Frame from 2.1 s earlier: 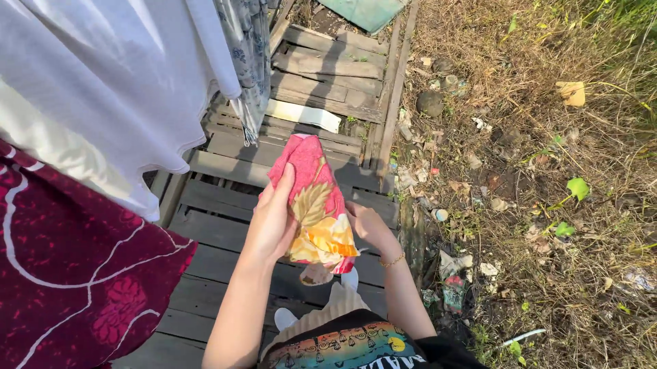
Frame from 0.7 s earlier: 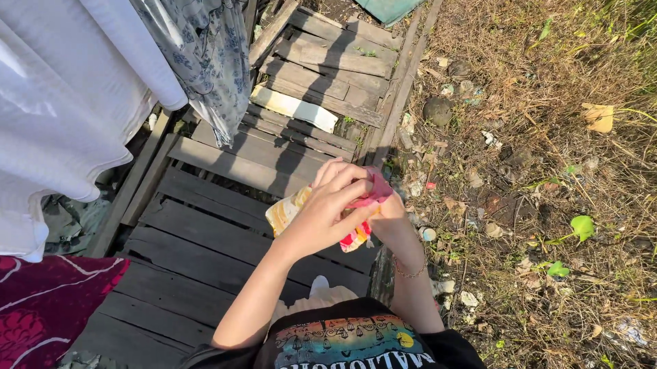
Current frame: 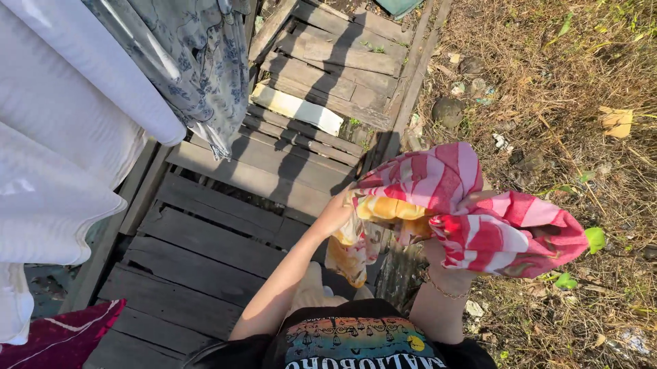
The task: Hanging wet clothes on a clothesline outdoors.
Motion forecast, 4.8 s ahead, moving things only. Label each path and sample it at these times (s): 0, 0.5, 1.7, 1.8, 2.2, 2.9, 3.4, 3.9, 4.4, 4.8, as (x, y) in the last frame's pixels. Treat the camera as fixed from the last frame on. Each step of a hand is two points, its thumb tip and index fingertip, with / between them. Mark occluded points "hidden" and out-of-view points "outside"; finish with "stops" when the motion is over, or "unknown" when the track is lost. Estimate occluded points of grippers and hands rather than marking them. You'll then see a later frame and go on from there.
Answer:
pink and yellow floral cloth: (441, 210) (374, 153) outside outside outside outside outside outside outside outside
left hand: (357, 201)/(357, 180) (365, 156)/(365, 117) outside outside outside outside outside outside outside outside
right hand: (425, 208)/(433, 186) (419, 186)/(425, 156) outside outside outside outside outside outside outside outside

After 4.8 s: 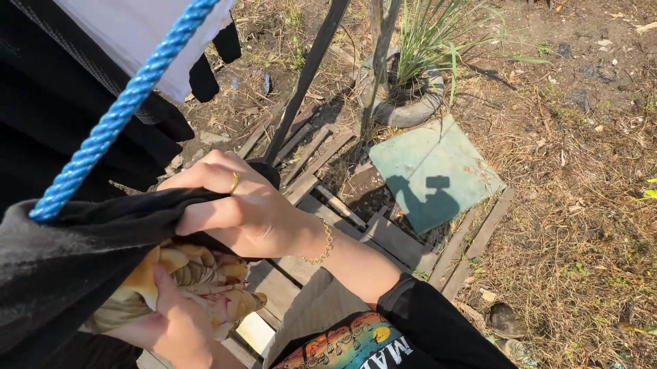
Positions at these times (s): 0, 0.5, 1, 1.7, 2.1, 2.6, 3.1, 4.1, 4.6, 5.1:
pink and yellow floral cloth: (190, 287) (183, 263) (228, 224) (304, 140) (313, 133) (325, 138) (345, 158) outside outside outside
black garment: (77, 261) (97, 198) (157, 140) (260, 25) (254, 39) (206, 75) (225, 70) (212, 277) stops
left hand: (160, 262)/(79, 279) (181, 249)/(107, 270) (197, 209)/(155, 219) (311, 126)/(240, 126) (322, 123)/(271, 114) (341, 137)/(321, 113) (360, 167)/(318, 146) outside outside outside
right hand: (187, 237)/(181, 222) (201, 172)/(185, 183) (266, 114)/(261, 101) (369, 1)/outside outside (370, 23)/outside (402, 7)/outside outside outside outside

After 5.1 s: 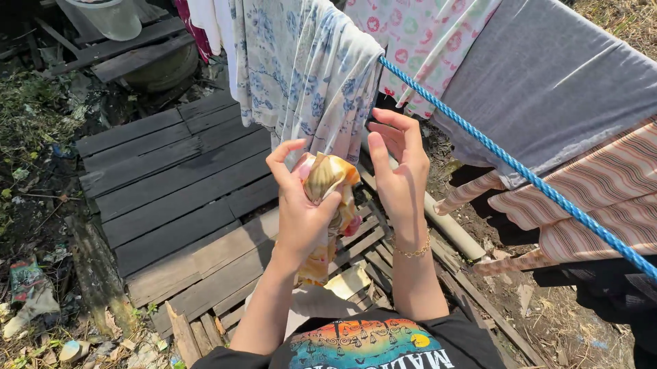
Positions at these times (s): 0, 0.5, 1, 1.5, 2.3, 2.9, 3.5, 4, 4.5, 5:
pink and yellow floral cloth: (328, 200) (304, 146) (350, 172) (425, 276) outside outside (457, 274) (455, 273) outside outside
white cloth with blue flowers: (308, 77) (318, 99) (321, 124) (367, 184) (512, 355) (510, 363) (537, 360) outside outside outside
left hand: (337, 189)/(302, 143) (318, 147)/(304, 74) (355, 187)/(353, 110) (423, 294)/(436, 211) outside outside (468, 281)/(435, 188) (448, 291)/(456, 196) outside/(524, 282) outside/(540, 333)
right hand: (373, 136)/(381, 115) (408, 172)/(408, 159) (399, 209)/(416, 207) (502, 309)/(520, 305) outside outside (539, 337)/(629, 366) (573, 330)/outside outside outside

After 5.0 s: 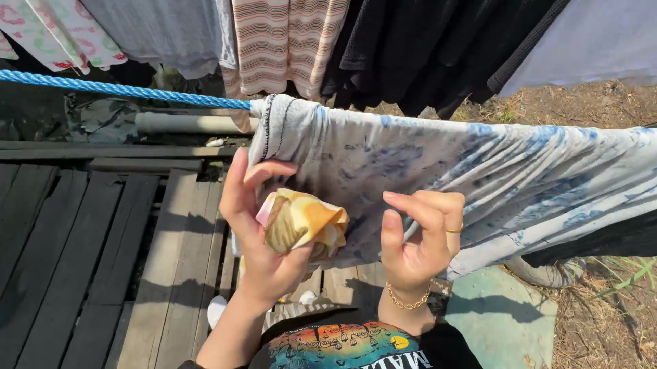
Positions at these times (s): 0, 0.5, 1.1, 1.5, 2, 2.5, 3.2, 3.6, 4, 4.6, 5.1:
pink and yellow floral cloth: (303, 225) (139, 220) (29, 179) outside outside (49, 116) hidden outside outside outside outside
white cloth with blue flowers: (431, 179) (80, 137) stops
left hand: (322, 234)/(245, 160) (99, 192)/(96, 160) (43, 177)/(45, 152) (24, 177)/(25, 139) outside (2, 156)/(33, 149) outside outside outside outside (130, 107)/(97, 70)
right hand: (390, 209)/(406, 196) (201, 260)/(217, 198) (173, 176)/(204, 137) (19, 94)/(58, 40) outside (110, 215)/(144, 178) (137, 25)/outside (256, 66)/(261, 65) (274, 162)/(294, 157) (71, 91)/(173, 48) (219, 98)/(265, 98)

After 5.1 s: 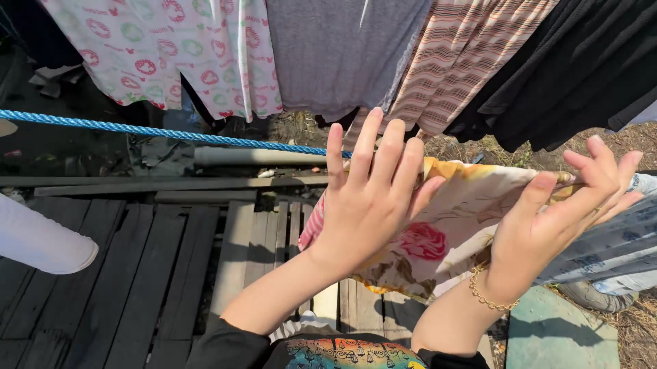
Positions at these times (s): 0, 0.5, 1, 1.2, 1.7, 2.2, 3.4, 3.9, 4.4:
pink and yellow floral cloth: (441, 225) (72, 265) stops
white shirt: (41, 241) (41, 241) (41, 241) outside (22, 148) (118, 153) (182, 178) outside (37, 187)
cream garment: hidden outside outside outside outside outside (124, 126) (102, 64) hidden
left hand: (430, 173)/(402, 143) (256, 202)/(206, 163) outside outside outside (63, 113)/(46, 87) (82, 157)/(26, 141) outside (53, 109)/(26, 121)
right hand: (539, 169)/(554, 165) (295, 234)/(312, 208) (76, 145)/(99, 99) (76, 125)/(111, 88) (196, 141)/(208, 117) (350, 181)/(357, 164) (241, 186)/(285, 190) (256, 161)/(260, 155) (179, 137)/(220, 129)

